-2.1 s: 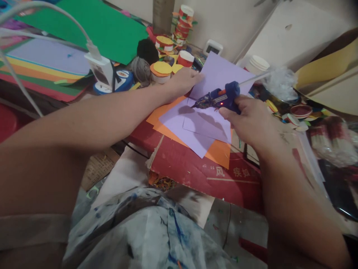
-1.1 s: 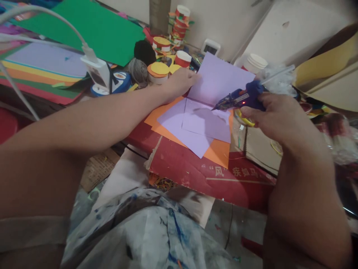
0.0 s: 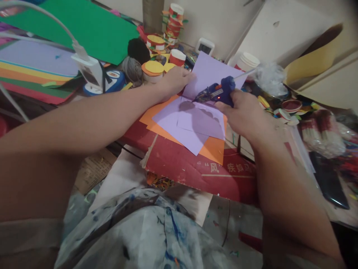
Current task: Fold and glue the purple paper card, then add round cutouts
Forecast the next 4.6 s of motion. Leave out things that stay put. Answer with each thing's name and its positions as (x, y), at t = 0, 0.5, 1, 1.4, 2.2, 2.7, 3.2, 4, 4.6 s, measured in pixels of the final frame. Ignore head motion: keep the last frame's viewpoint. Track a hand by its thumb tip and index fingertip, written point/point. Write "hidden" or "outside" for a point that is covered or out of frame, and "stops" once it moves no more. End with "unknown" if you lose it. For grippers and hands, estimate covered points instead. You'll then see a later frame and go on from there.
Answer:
blue hot glue gun: (222, 91) (249, 97) (253, 99) (253, 99) (247, 99) (236, 95) (230, 98) (251, 101) (235, 100)
right hand: (217, 106)/(221, 108) (247, 112)/(254, 115) (249, 113)/(262, 116) (249, 112)/(261, 115) (245, 113)/(254, 116) (233, 109)/(241, 113) (225, 111)/(234, 114) (246, 116)/(257, 119) (229, 113)/(240, 118)

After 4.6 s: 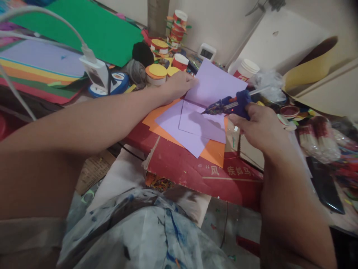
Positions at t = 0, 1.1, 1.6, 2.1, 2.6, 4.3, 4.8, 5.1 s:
blue hot glue gun: (236, 105) (224, 101) (235, 104) (223, 100) (248, 108) (262, 115) (335, 145) (276, 147)
folded purple paper card: (207, 105) (206, 110) (207, 104) (207, 109) (207, 105) (208, 104) (208, 105) (203, 117)
left hand: (197, 82)/(187, 88) (196, 82)/(188, 90) (196, 81)/(189, 92) (197, 82)/(186, 89) (195, 82)/(186, 88) (197, 83)/(189, 91) (199, 98)/(197, 99) (191, 106)/(196, 106)
right hand: (230, 117)/(240, 122) (218, 113)/(223, 117) (226, 115)/(230, 120) (217, 113)/(220, 115) (237, 119)/(239, 120) (247, 125)/(245, 130) (306, 148)/(305, 150) (277, 154)/(279, 142)

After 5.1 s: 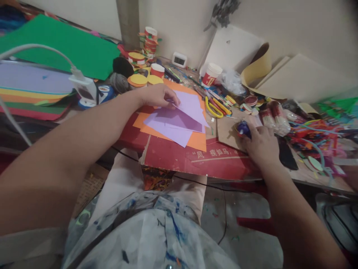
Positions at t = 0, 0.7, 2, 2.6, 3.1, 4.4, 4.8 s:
folded purple paper card: (185, 115) (180, 116) (180, 119) (178, 120) (185, 119) (185, 121) (184, 123)
left hand: (173, 108)/(178, 107) (180, 110)/(183, 96) (192, 122)/(183, 100) (182, 126)/(181, 107) (189, 106)/(185, 101) (190, 119)/(187, 100) (189, 120)/(186, 99)
right hand: (247, 135)/(247, 126) (177, 104)/(183, 93) (182, 96)/(186, 89) (180, 95)/(185, 87) (188, 80)/(189, 75) (187, 95)/(187, 90) (186, 96)/(187, 88)

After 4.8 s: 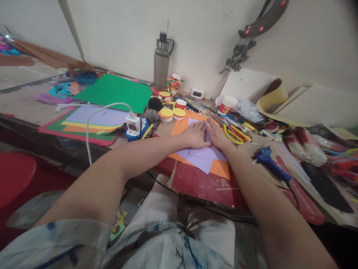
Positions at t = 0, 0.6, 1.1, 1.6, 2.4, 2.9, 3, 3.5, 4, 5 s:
left hand: (210, 144)/(206, 125) (207, 146)/(204, 127) (210, 134)/(207, 125) (211, 119)/(208, 126) (209, 147)/(209, 129) (206, 147)/(204, 126) unknown
right hand: (207, 123)/(207, 115) (201, 126)/(199, 119) (216, 118)/(215, 121) (213, 117)/(205, 125) (199, 130)/(197, 120) (201, 129)/(198, 121) (200, 129)/(199, 121) (197, 131)/(199, 123) (203, 130)/(207, 121) (204, 154)/(197, 137)

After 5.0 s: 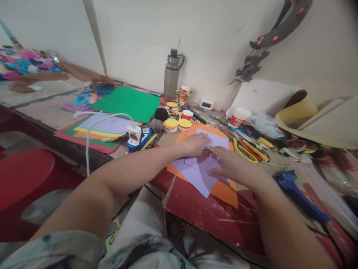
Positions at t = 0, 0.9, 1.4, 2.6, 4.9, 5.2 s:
blue hot glue gun: (293, 189) (293, 189) (293, 189) (293, 189) (288, 184) (289, 185)
folded purple paper card: (206, 158) (206, 155) (208, 151) (209, 157) (214, 150) (214, 149)
left hand: (207, 152)/(210, 141) (207, 139)/(209, 135) (207, 137)/(210, 136) (209, 138)/(212, 138) (205, 150)/(208, 152) (208, 145)/(206, 147)
right hand: (209, 171)/(203, 150) (211, 170)/(203, 156) (211, 164)/(205, 159) (215, 162)/(206, 161) (294, 194)/(289, 182) unknown

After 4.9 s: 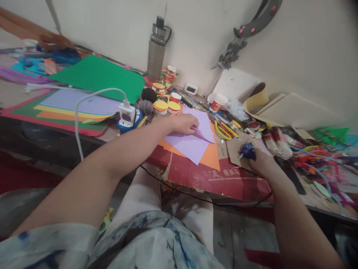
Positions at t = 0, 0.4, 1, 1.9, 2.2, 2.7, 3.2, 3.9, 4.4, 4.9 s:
blue hot glue gun: (248, 152) (248, 152) (249, 153) (262, 109) (247, 113) (223, 120) (217, 121) (221, 122) (227, 121) (226, 121)
folded purple paper card: (200, 131) (200, 130) (200, 129) (201, 126) stops
left hand: (192, 131)/(194, 134) (195, 126)/(193, 129) (196, 125)/(194, 127) (197, 121)/(196, 122) (196, 120)/(195, 123) unknown

